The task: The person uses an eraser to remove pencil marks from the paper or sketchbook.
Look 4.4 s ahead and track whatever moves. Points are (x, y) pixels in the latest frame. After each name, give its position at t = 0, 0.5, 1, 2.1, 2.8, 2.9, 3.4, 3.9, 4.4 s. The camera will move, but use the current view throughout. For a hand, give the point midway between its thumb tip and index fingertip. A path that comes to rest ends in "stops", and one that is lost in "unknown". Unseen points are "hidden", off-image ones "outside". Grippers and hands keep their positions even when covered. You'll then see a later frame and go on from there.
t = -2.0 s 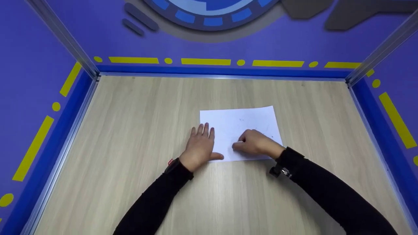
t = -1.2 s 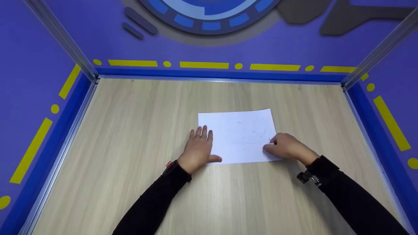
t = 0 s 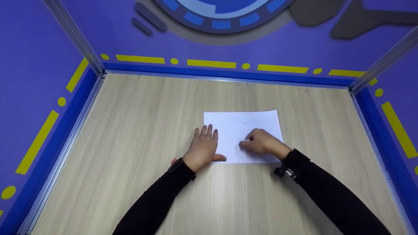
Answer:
small white eraser: (243, 142) (258, 144) (231, 136) (235, 151) (247, 144) (246, 143) (227, 130) (232, 141) (238, 153)
right hand: (249, 148) (263, 150) (236, 144) (241, 157) (255, 150) (252, 148) (231, 136) (238, 147) (244, 159)

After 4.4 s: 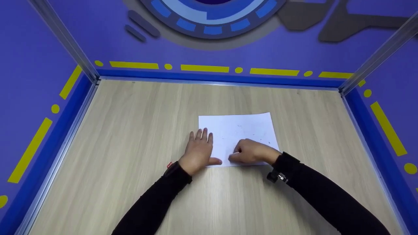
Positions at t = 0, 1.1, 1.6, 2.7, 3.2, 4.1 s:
small white eraser: (233, 155) (223, 132) (225, 144) (257, 132) (222, 143) (261, 144)
right hand: (238, 162) (228, 138) (231, 150) (261, 140) (228, 150) (266, 151)

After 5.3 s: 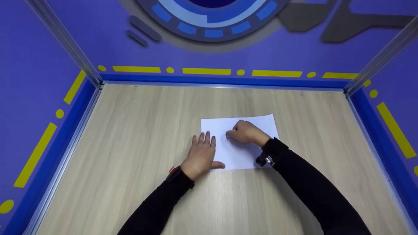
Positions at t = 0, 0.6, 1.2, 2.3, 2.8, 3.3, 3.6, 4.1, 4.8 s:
small white eraser: (230, 133) (260, 133) (272, 133) (234, 124) (258, 123) (270, 124) (256, 136) (224, 141) (222, 145)
right hand: (236, 138) (265, 139) (276, 137) (239, 130) (262, 130) (274, 131) (262, 141) (230, 148) (226, 152)

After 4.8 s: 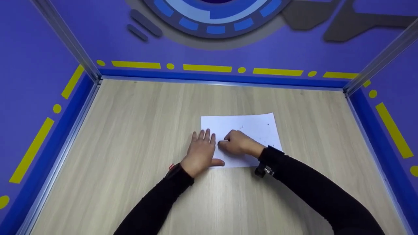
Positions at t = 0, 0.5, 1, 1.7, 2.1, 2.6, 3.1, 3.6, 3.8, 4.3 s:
small white eraser: (222, 142) (229, 143) (243, 143) (268, 144) (275, 133) (265, 137) (271, 132) (274, 131) (256, 132) (232, 131)
right hand: (227, 150) (234, 149) (250, 148) (273, 149) (279, 141) (270, 141) (274, 139) (277, 137) (261, 139) (238, 136)

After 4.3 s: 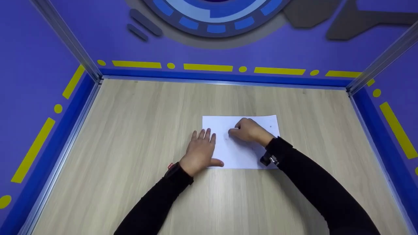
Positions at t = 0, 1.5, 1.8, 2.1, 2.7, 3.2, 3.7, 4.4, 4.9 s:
small white eraser: (233, 131) (225, 131) (236, 132) (249, 134) (240, 135) (232, 135) (262, 138) (290, 131) (292, 133)
white sheet of paper: (242, 142) (242, 142) (242, 142) (242, 142) (242, 142) (242, 142) (242, 142) (239, 139) (236, 136)
left hand: (221, 152) (221, 152) (221, 152) (221, 152) (221, 152) (220, 152) (221, 152) (218, 149) (216, 145)
right hand: (239, 136) (231, 137) (242, 138) (256, 138) (245, 140) (237, 142) (268, 143) (290, 137) (295, 140)

